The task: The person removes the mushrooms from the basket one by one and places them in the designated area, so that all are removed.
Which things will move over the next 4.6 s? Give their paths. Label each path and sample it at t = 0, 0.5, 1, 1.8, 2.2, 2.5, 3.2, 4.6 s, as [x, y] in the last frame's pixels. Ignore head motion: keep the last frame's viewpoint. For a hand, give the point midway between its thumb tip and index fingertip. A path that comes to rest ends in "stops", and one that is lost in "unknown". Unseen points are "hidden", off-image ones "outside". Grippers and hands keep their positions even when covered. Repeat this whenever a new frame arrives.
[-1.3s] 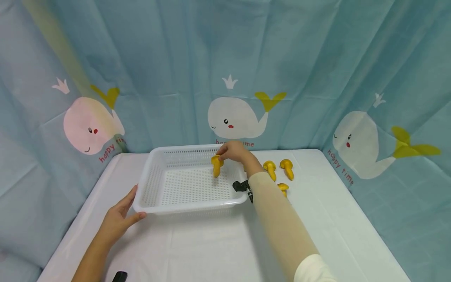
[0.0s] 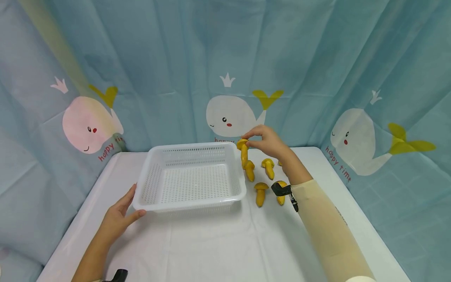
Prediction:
yellow toy mushroom: [244, 150] [265, 156] [282, 167] [298, 180] [298, 184] stops
right hand: [240, 141] [263, 147] [281, 159] [295, 171] [295, 176] stops

